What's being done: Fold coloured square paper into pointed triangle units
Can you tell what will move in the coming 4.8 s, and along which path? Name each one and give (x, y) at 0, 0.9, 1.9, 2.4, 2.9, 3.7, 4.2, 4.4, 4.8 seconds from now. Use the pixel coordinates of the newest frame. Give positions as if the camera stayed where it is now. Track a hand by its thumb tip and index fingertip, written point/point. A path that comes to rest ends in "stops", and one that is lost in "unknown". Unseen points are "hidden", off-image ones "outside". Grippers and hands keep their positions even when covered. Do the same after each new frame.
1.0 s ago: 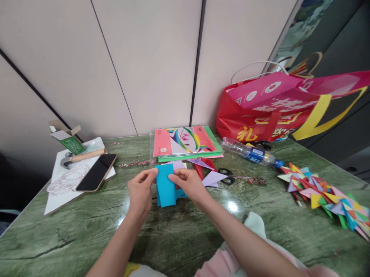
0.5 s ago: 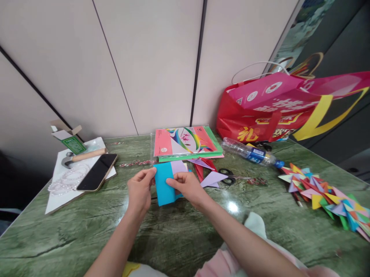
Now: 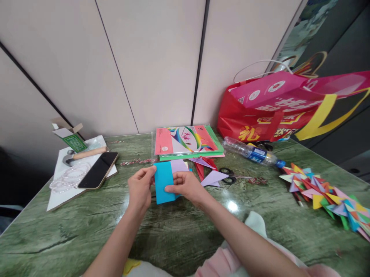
left hand: (157, 167)/(156, 172) (156, 167)/(156, 171) (159, 166)/(160, 166) (161, 167)/(162, 171) (159, 167)/(158, 176) (159, 167)/(159, 173) (164, 169)/(163, 180) (164, 169)/(163, 180) (163, 168)/(162, 177)
right hand: (164, 191)/(166, 184) (166, 189)/(169, 183) (167, 188)/(163, 175) (165, 190)/(163, 177) (165, 191)/(166, 185) (168, 177)/(169, 178) (172, 173)/(173, 176) (172, 173)/(174, 176) (173, 174)/(173, 179)

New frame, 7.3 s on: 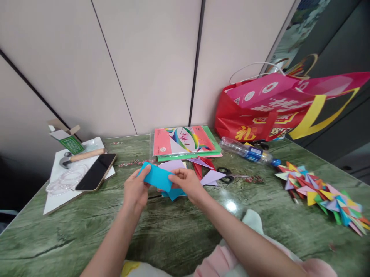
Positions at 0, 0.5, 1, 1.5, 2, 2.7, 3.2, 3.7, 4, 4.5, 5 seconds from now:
blue square paper: (156, 177) (175, 177) (171, 178) (166, 173) (167, 173) (163, 170) (154, 175) (156, 177) (158, 175) (159, 172) (159, 170)
black-handled scissors: (222, 175) (222, 175) (222, 175) (222, 175) (223, 173) (218, 147) (164, 188) (156, 197) (160, 197) (163, 194) (178, 169)
left hand: (153, 166)/(150, 167) (172, 182)/(168, 182) (172, 180)/(167, 157) (167, 177)/(165, 163) (167, 176)/(165, 160) (163, 172)/(160, 158) (155, 166)/(155, 159) (155, 167)/(155, 160) (152, 167)/(152, 160) (154, 165)/(152, 158) (159, 166)/(158, 160)
right hand: (167, 176)/(170, 175) (178, 166)/(180, 158) (171, 177)/(179, 159) (226, 170)/(223, 168) (227, 175)/(225, 170) (214, 151)/(219, 144) (171, 188)/(167, 189) (167, 190)/(163, 193) (164, 189)/(162, 189) (160, 193)/(161, 182) (168, 179)/(176, 167)

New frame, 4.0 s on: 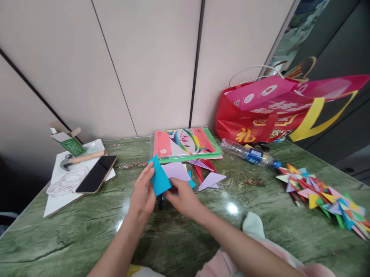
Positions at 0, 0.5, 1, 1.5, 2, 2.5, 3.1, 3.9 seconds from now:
blue square paper: (159, 177) (159, 174) (159, 172) (149, 168) (154, 171) (157, 172) (157, 172) (156, 176)
black-handled scissors: (160, 200) (164, 197) (179, 172) (174, 176) (174, 185) stops
left hand: (153, 169)/(153, 162) (155, 167)/(152, 161) (160, 168)/(159, 162) (151, 165)/(149, 169) (154, 168)/(153, 172) (157, 169)/(156, 171) (157, 170)/(157, 171) (152, 167)/(149, 180)
right hand: (165, 191)/(162, 192) (160, 196)/(162, 185) (168, 181)/(176, 169) (166, 184)/(168, 172) (162, 194)/(161, 180) (162, 195)/(162, 181) (163, 194)/(166, 186) (163, 195)/(164, 187)

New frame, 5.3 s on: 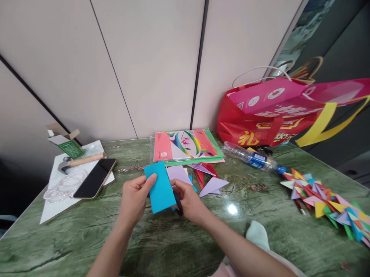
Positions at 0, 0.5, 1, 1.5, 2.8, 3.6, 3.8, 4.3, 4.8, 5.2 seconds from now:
blue square paper: (160, 187) (159, 188) (161, 188) (161, 189) (164, 191) (162, 182) (165, 181) (166, 180) (173, 179) (169, 181)
black-handled scissors: (176, 200) (175, 195) (174, 191) (174, 191) (177, 192) (223, 167) (223, 167) stops
left hand: (156, 177)/(155, 189) (156, 177)/(154, 191) (157, 177)/(156, 191) (157, 178)/(158, 189) (161, 179)/(160, 190) (159, 175)/(159, 187) (166, 180)/(166, 184) (165, 180)/(165, 189) (157, 173)/(158, 172) (156, 173)/(161, 173)
right hand: (162, 207)/(167, 193) (159, 204)/(167, 194) (161, 202)/(168, 192) (160, 204)/(169, 193) (161, 199)/(170, 193) (225, 171)/(223, 161) (226, 172)/(222, 162) (182, 178)/(180, 178) (179, 183)/(180, 176) (176, 188)/(177, 186)

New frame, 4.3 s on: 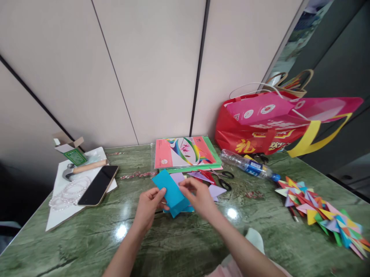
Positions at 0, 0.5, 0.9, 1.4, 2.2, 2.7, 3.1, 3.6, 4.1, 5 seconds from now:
left hand: (168, 190)/(168, 198) (160, 183)/(161, 180) (159, 183)/(164, 182) (165, 191)/(167, 184) (170, 195)/(175, 190) (166, 187)/(170, 189) (163, 184)/(167, 185) (167, 187)/(171, 188) (167, 187)/(172, 188) (171, 192)/(172, 186)
right hand: (183, 187)/(181, 187) (181, 192)/(181, 185) (178, 197)/(179, 195) (183, 193)/(181, 192) (185, 190)/(181, 186) (172, 204)/(171, 200) (169, 209)/(169, 202) (175, 195)/(175, 195) (177, 194)/(174, 195) (178, 191)/(178, 193)

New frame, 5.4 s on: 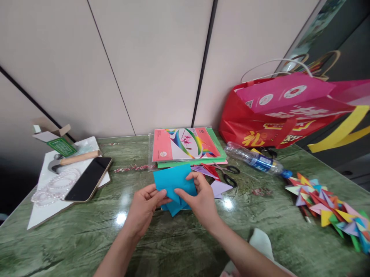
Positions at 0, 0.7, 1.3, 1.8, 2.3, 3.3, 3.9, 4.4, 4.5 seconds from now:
blue square paper: (175, 184) (177, 186) (177, 188) (177, 185) (176, 186) (176, 188) (175, 189) (162, 176) (163, 177)
left hand: (169, 191)/(172, 184) (169, 191)/(171, 188) (170, 191)/(171, 187) (170, 193)/(171, 187) (172, 197)/(175, 188) (174, 203)/(179, 196) (177, 205)/(182, 204) (168, 188)/(170, 192) (169, 188)/(170, 195)
right hand: (178, 189)/(187, 180) (176, 190)/(189, 165) (174, 194)/(183, 170) (175, 193)/(183, 168) (174, 195)/(179, 172) (175, 199)/(179, 175) (175, 199)/(179, 172) (174, 192)/(193, 165) (171, 194)/(190, 167)

